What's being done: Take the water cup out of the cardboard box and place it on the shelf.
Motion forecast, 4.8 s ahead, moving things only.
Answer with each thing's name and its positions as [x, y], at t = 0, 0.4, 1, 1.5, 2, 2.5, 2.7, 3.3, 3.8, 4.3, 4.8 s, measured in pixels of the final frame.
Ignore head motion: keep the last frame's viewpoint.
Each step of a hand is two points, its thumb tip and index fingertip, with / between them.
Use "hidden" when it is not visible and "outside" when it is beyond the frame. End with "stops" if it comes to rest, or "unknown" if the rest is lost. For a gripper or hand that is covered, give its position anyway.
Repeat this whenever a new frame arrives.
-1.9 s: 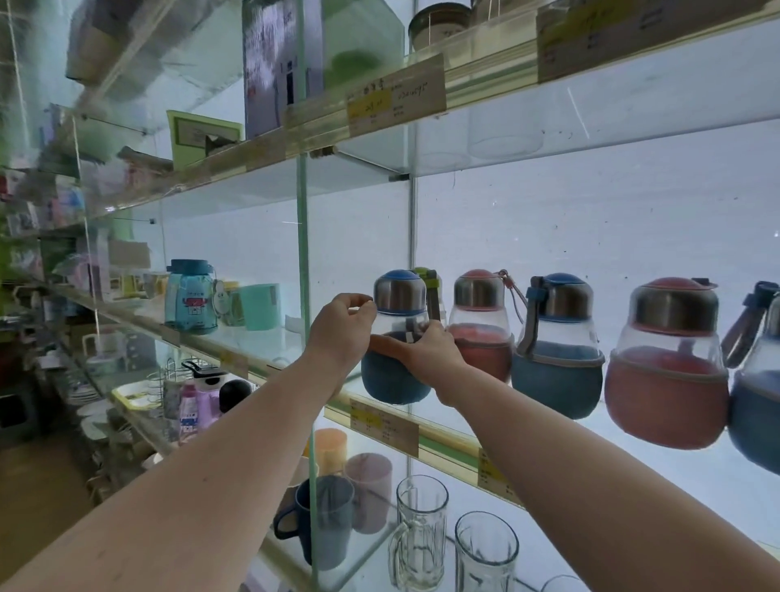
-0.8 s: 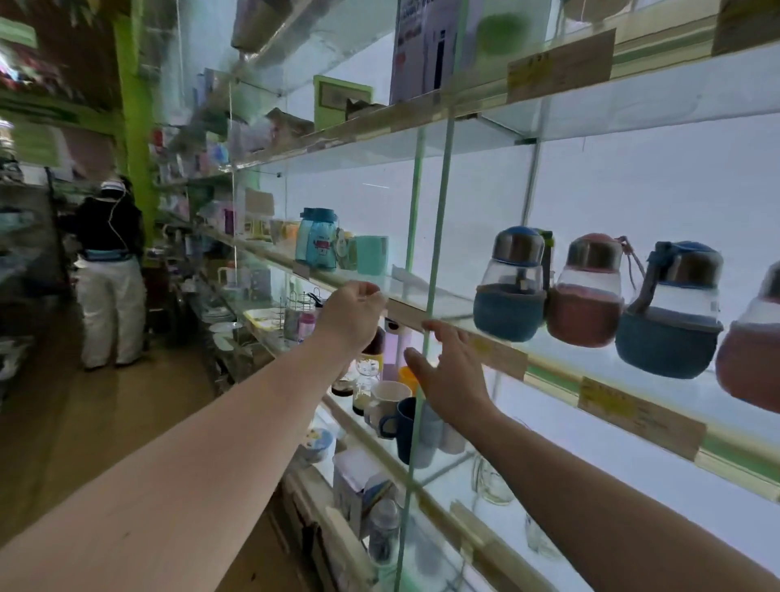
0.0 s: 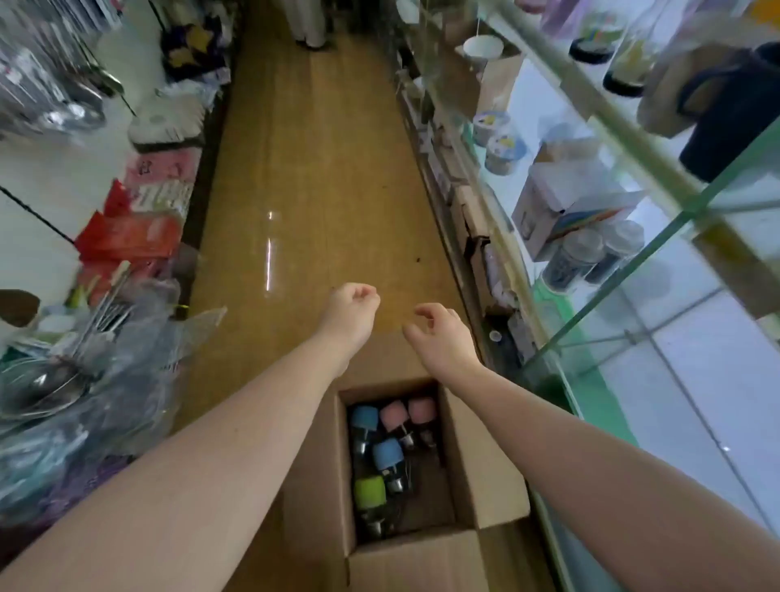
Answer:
glass bottle with blue sleeve and price sticker: [391, 464] [391, 464] [391, 464] [391, 464] [391, 464] [394, 457] [392, 450] [397, 382] [405, 223] hidden hidden
left hand: [373, 289]/[378, 287] [365, 396]/[369, 395] [366, 445]/[370, 443] [381, 449]/[384, 447] [380, 451]/[384, 450] [382, 447]/[385, 445] [381, 445]/[384, 442] [404, 413]/[393, 368] [425, 272]/[409, 214] unknown
right hand: [404, 321]/[414, 306] [405, 434]/[409, 418] [390, 483]/[393, 469] [398, 494]/[413, 478] [385, 497]/[402, 486] [395, 468]/[408, 460] [393, 453]/[407, 440] [392, 368]/[400, 349] [390, 191]/[403, 177] unknown

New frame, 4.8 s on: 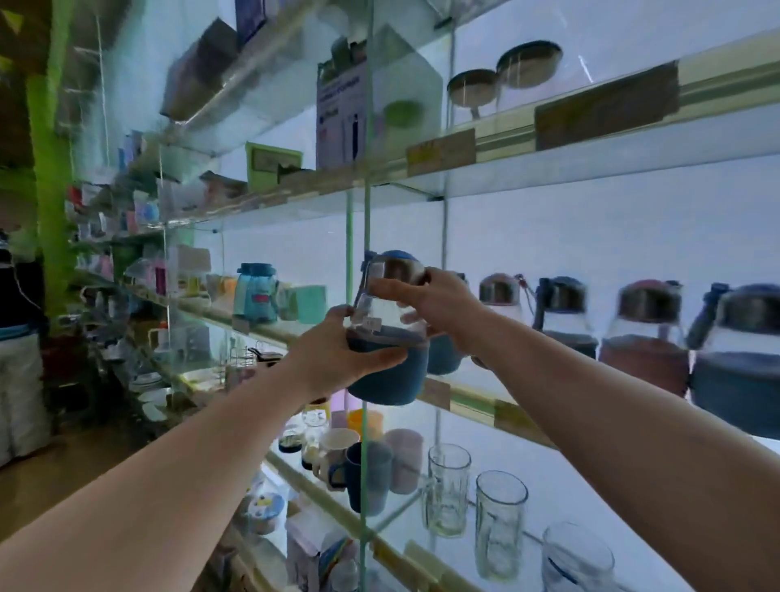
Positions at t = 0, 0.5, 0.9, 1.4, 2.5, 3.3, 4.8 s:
glass bottle with blue sleeve and price sticker: [390, 328] [499, 320] [490, 330] [490, 332] hidden hidden hidden
left hand: [405, 351]/[366, 306] [486, 337]/[463, 309] [487, 338]/[461, 306] [483, 345]/[463, 317] [206, 580]/[188, 563] outside outside
right hand: [366, 283]/[384, 291] [472, 286]/[502, 283] [465, 293]/[493, 281] [462, 292]/[491, 280] [217, 589]/[240, 561] outside outside

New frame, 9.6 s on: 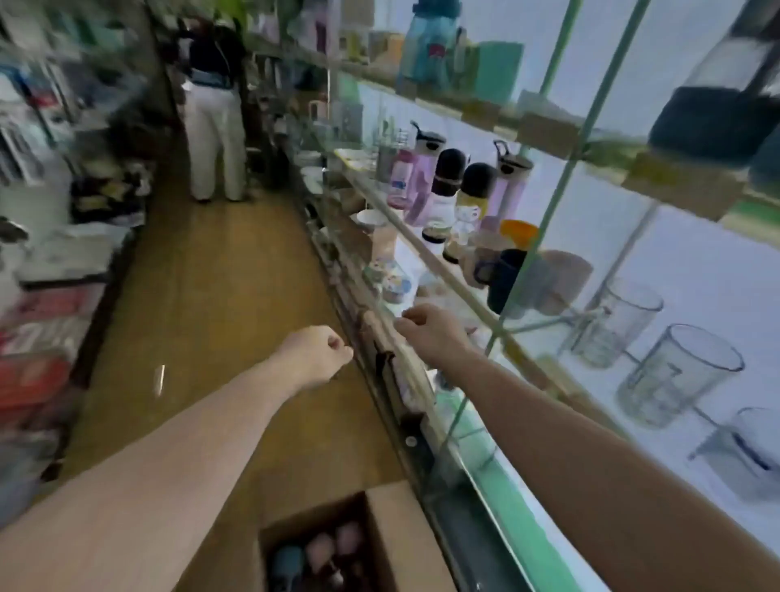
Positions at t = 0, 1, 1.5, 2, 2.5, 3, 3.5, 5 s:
glass bottle with pink sleeve and gray strap: [351, 544] [351, 544] [351, 544] [349, 553] [349, 547] [346, 528] [354, 393] outside
left hand: [357, 342]/[349, 351] [314, 553]/[313, 552] [327, 557]/[324, 553] [327, 557]/[326, 553] [324, 558]/[323, 552] [323, 519]/[322, 509] [355, 433]/[352, 381] unknown
right hand: [395, 317]/[394, 324] [359, 569]/[366, 566] [351, 580]/[367, 563] [337, 589]/[361, 575] [345, 568]/[363, 555] [352, 536]/[366, 514] [359, 380]/[368, 351] unknown

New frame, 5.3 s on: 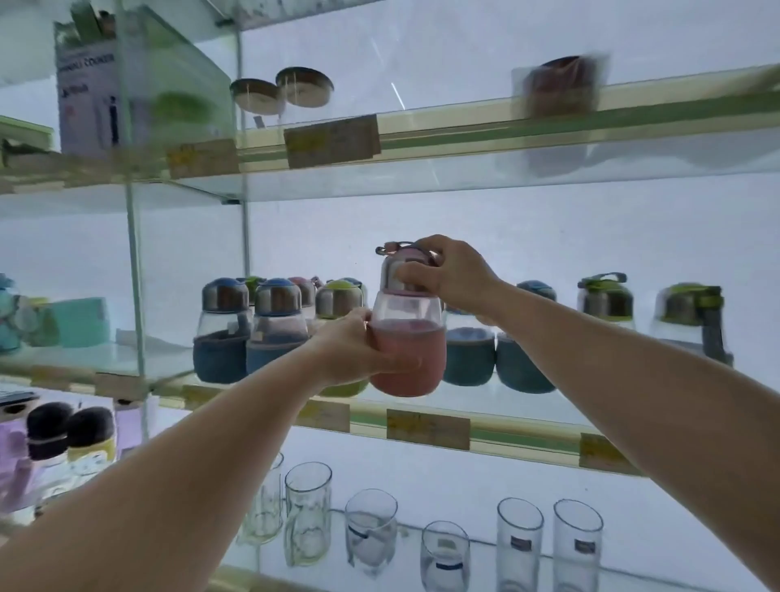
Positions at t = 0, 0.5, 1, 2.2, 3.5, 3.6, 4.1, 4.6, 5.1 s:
glass bottle with pink sleeve and gray strap: [407, 322] [408, 338] [405, 344] hidden hidden hidden hidden hidden hidden
left hand: [423, 364]/[391, 330] [405, 364]/[378, 338] [399, 373]/[384, 348] outside outside outside outside outside outside
right hand: [394, 269]/[400, 251] [395, 291]/[405, 280] [385, 299]/[397, 288] outside outside outside outside outside outside

